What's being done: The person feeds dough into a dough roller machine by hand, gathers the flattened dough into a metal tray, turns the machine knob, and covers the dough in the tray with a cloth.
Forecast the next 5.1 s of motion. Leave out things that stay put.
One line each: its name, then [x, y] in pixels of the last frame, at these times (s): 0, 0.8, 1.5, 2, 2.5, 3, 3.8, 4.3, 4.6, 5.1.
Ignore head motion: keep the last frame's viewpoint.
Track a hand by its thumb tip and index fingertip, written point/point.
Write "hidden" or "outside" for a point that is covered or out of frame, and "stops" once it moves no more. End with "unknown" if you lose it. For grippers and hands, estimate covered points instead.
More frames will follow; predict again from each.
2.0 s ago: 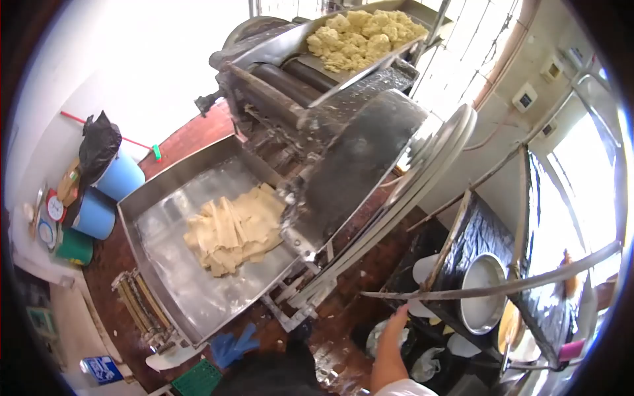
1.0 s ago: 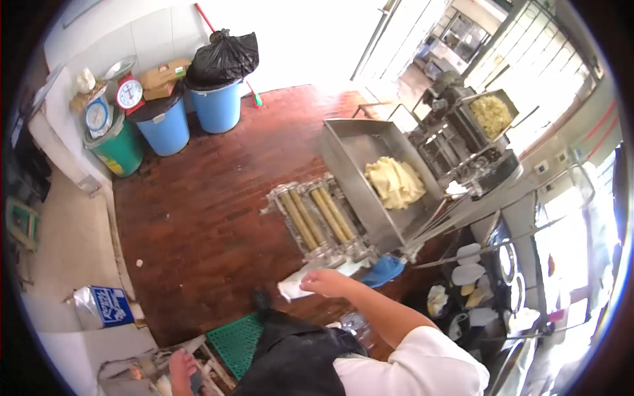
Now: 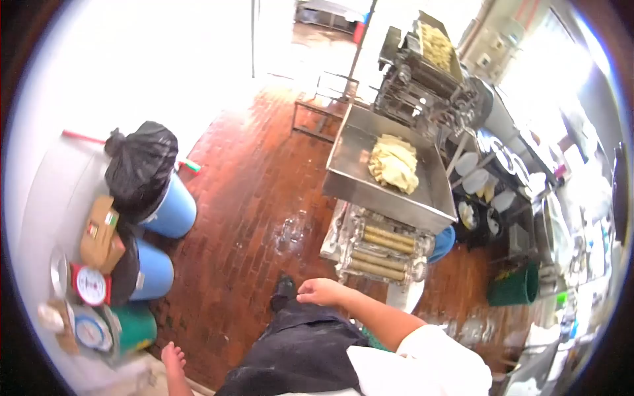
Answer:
left hand: [172, 344]/[175, 348] [214, 143]/[212, 145] [396, 8]/[399, 13] [447, 54]/[450, 49] [444, 65]/[446, 64] [445, 66]/[443, 64] [437, 46]/[428, 42] [454, 76]/[452, 72] [450, 71]/[447, 69] [453, 76]/[449, 74]
right hand: [300, 301]/[303, 295] [300, 139]/[302, 145] [382, 107]/[380, 112] [415, 105]/[411, 109] [423, 109]/[418, 107] [439, 100]/[435, 94] [437, 95]/[433, 88] stops

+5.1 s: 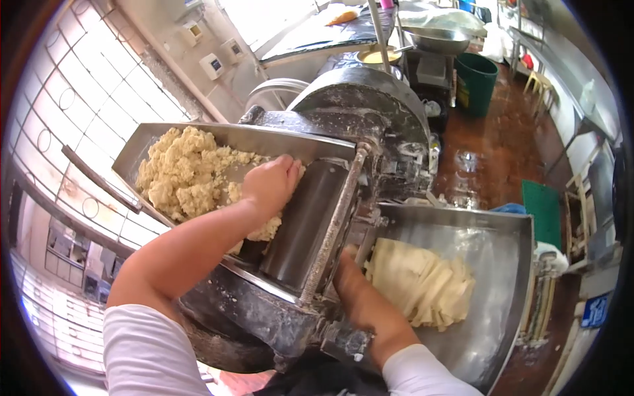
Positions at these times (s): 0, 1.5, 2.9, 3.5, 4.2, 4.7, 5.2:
folded flattened dough sheet: hidden hidden hidden hidden [334, 270] [349, 265] [440, 297]
left hand: [297, 165]/[286, 172] [240, 168]/[234, 178] [239, 219]/[225, 223] [197, 182]/[198, 191] [205, 184]/[204, 189] [203, 182]/[202, 190] [207, 185]/[206, 185]
right hand: [330, 214]/[312, 215] [343, 233]/[326, 229] [325, 226]/[310, 225] unknown

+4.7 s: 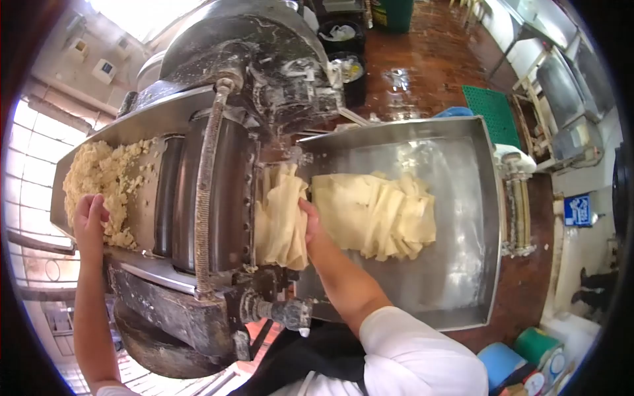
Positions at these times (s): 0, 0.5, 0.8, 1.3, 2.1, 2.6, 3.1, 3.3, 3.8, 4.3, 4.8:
crumbly yellow dough: [101, 183] [101, 183] [101, 183] [111, 185] [108, 193] [95, 202] [91, 202] [92, 197] [119, 196] [111, 192] [117, 185]
folded flattened dough sheet: [282, 218] [399, 223] stops
left hand: [97, 196]/[101, 204] [100, 197]/[102, 197] [39, 192]/[39, 184] [74, 159]/[82, 153] [91, 174]/[97, 157] [134, 165]/[128, 157] [161, 157]/[157, 154] [165, 147]/[152, 125] [95, 150]/[90, 151] [149, 161]/[141, 173] [167, 163]/[161, 172]
right hand: [301, 199]/[282, 198] [430, 226]/[435, 222] [430, 252]/[435, 244] [435, 277]/[444, 271] [430, 270]/[429, 268] [409, 252]/[408, 244] [280, 194]/[264, 206] unknown

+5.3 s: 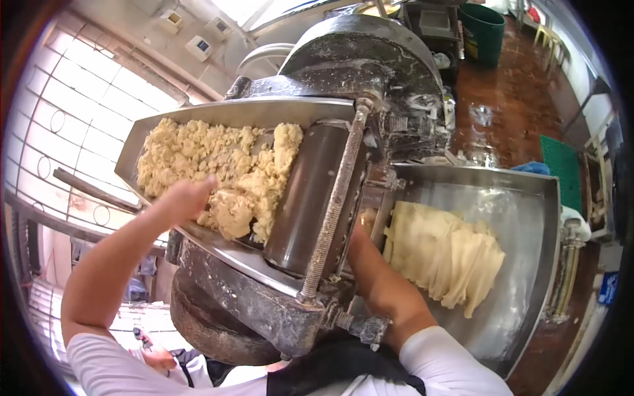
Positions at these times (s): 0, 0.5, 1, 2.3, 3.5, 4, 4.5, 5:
crumbly yellow dough: [216, 173] [205, 167] [221, 174] [194, 167] [187, 161] stops
folded flattened dough sheet: hidden hidden hidden hidden hidden [355, 242] [352, 231] [418, 241]
left hand: [215, 189]/[204, 206] [285, 176]/[273, 195] [226, 139]/[217, 169] [231, 225]/[218, 235] [255, 149]/[251, 162] [241, 122]/[226, 137] [242, 124]/[223, 137] [237, 123]/[222, 134]

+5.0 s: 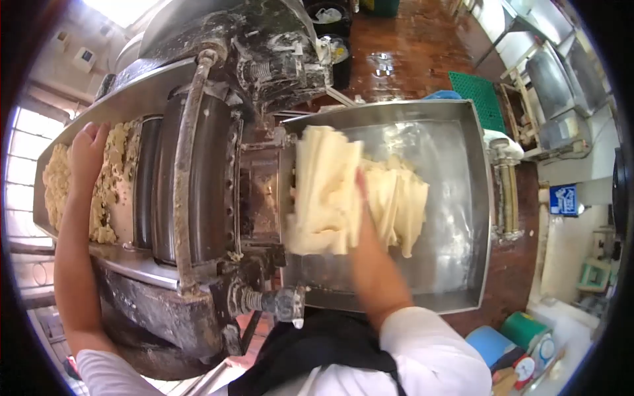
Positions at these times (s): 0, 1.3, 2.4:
crumbly yellow dough: [84, 183] [88, 186] [104, 185]
folded flattened dough sheet: [325, 193] [352, 194] [352, 194]
left hand: [105, 123]/[95, 140] [58, 172]/[61, 176] [107, 134]/[99, 128]
right hand: [358, 169]/[322, 166] [339, 201]/[337, 198] [205, 157]/[185, 168]

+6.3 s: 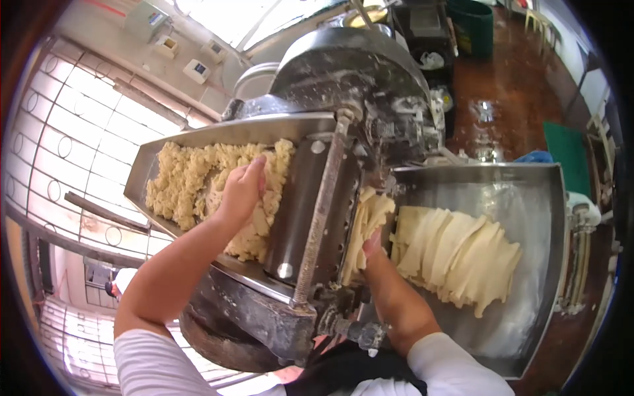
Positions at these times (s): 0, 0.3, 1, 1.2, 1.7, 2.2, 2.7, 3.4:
crumbly yellow dough: [218, 193] [211, 187] [216, 190] [228, 188] [224, 188] [213, 180] [211, 183] [198, 175]
left hand: [262, 162]/[261, 188] [257, 226]/[239, 245] [236, 192]/[233, 202] [216, 143]/[207, 150] [252, 161]/[249, 171] [275, 164]/[268, 176] [269, 175]/[267, 197] [262, 169]/[253, 185]

